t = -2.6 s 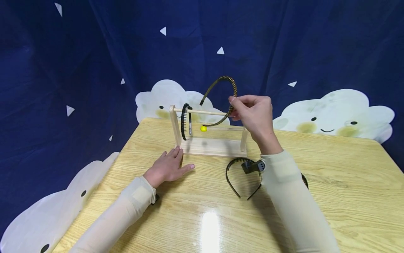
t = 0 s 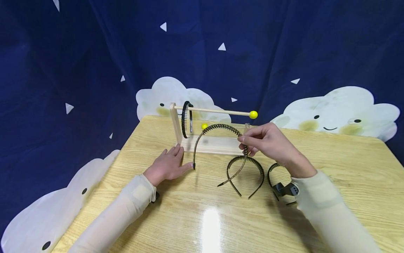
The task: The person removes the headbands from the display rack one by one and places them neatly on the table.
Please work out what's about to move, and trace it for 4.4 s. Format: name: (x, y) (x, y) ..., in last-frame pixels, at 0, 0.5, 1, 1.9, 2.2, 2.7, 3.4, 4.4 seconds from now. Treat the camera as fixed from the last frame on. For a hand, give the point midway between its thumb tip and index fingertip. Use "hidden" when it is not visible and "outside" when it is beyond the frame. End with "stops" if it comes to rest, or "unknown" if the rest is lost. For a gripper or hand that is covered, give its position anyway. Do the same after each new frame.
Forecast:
bronze toothed headband: (220, 151) (217, 163) (216, 175) (215, 197) (214, 200) (213, 201) (213, 205) (213, 207)
right hand: (241, 141) (235, 151) (232, 161) (229, 180) (228, 183) (227, 186) (227, 188) (226, 190)

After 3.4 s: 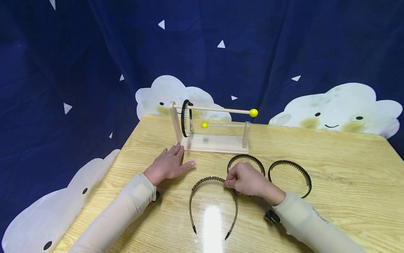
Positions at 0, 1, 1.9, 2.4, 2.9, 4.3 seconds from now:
right hand: (227, 187) (227, 189) (226, 186) (224, 179) (219, 167) (195, 133)

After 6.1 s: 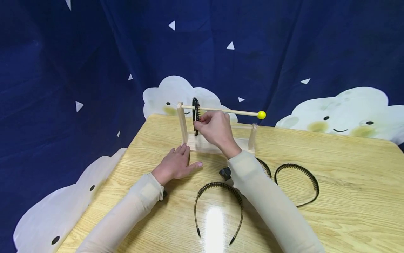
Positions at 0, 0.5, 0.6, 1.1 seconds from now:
black toothed headband: (196, 116) (200, 107) (202, 104) hidden
right hand: (198, 123) (205, 114) (206, 111) unknown

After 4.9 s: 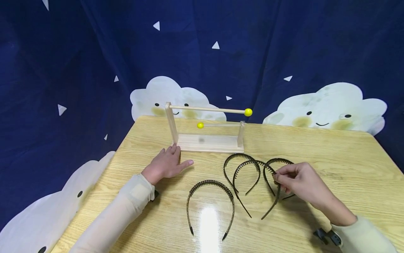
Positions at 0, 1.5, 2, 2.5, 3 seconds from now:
black toothed headband: (256, 188) (263, 221) (262, 222) (262, 222) hidden
right hand: (276, 177) (279, 211) stops

